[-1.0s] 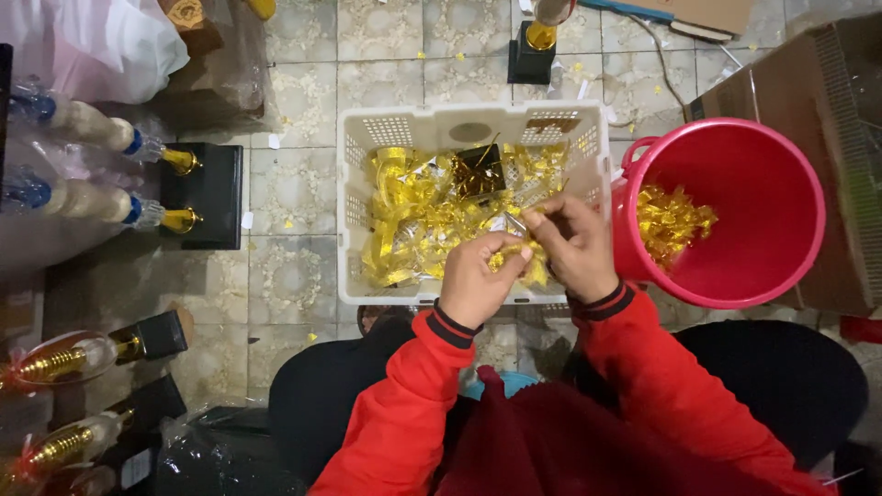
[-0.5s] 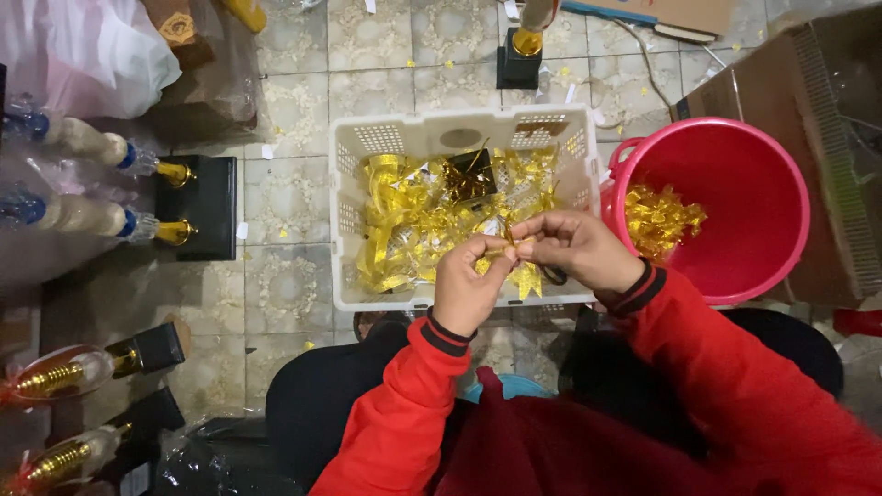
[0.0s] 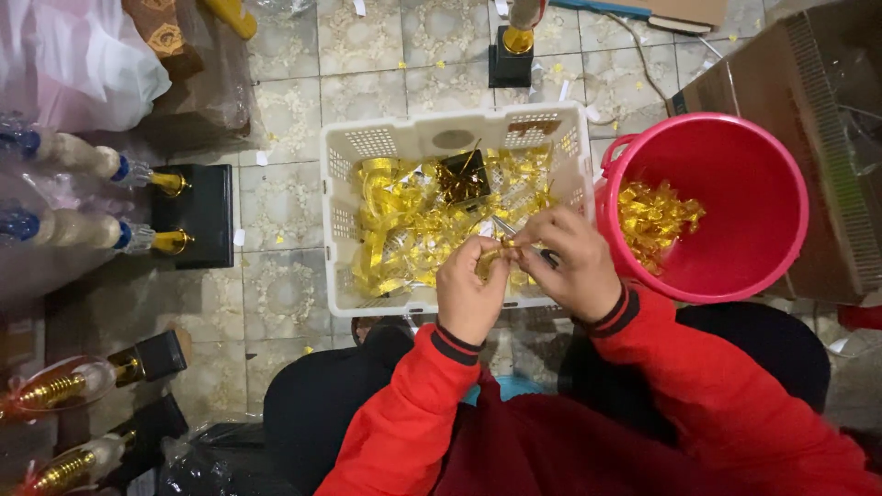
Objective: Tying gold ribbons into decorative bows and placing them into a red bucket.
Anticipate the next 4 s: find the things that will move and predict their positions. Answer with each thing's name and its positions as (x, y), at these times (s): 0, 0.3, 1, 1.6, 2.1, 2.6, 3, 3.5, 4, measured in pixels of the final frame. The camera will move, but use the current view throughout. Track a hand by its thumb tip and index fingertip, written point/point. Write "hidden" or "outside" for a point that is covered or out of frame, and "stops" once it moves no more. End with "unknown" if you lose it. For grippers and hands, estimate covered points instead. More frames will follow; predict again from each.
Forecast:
gold ribbon bow: (506, 255) (499, 253) (494, 257) (511, 253) (526, 273) (523, 275) (510, 258) (500, 256) (496, 252)
left hand: (498, 259)/(503, 256) (496, 254)/(500, 251) (495, 244)/(498, 242) (509, 246)/(508, 244) (522, 269)/(513, 254) (525, 267)/(518, 262) (508, 257)/(505, 250) (489, 250)/(485, 247) (489, 244)/(483, 247)
right hand: (512, 253)/(511, 245) (510, 251)/(516, 254) (499, 269)/(505, 270) (519, 251)/(519, 224) (522, 249)/(519, 240) (521, 256)/(512, 261) (516, 252)/(511, 263) (514, 256)/(520, 253) (509, 269)/(515, 241)

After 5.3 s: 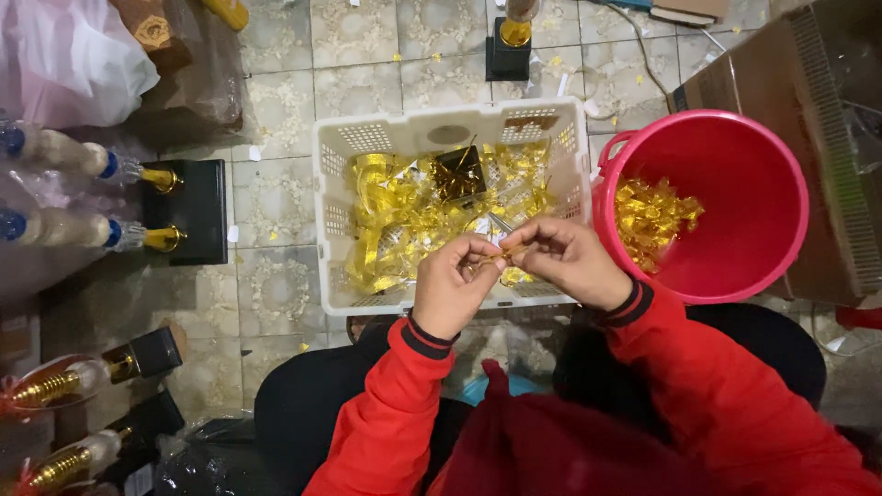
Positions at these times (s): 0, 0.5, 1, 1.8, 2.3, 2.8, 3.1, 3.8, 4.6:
gold ribbon bow: (500, 260) (501, 257) (494, 257) (496, 251) (504, 253) (502, 275) (508, 269) (501, 268) (481, 265)
left hand: (501, 265)/(499, 257) (496, 266)/(497, 257) (486, 242)/(477, 239) (495, 250)/(491, 249) (502, 254)/(500, 254) (505, 270)/(500, 269) (498, 260)/(503, 254) (498, 266)/(497, 266) (483, 260)/(481, 250)
right hand: (516, 261)/(509, 243) (512, 258)/(512, 234) (501, 282)/(504, 249) (510, 261)/(512, 248) (511, 260)/(514, 258) (519, 267)/(527, 268) (518, 248)/(519, 242) (517, 259)/(518, 250) (531, 261)/(524, 214)

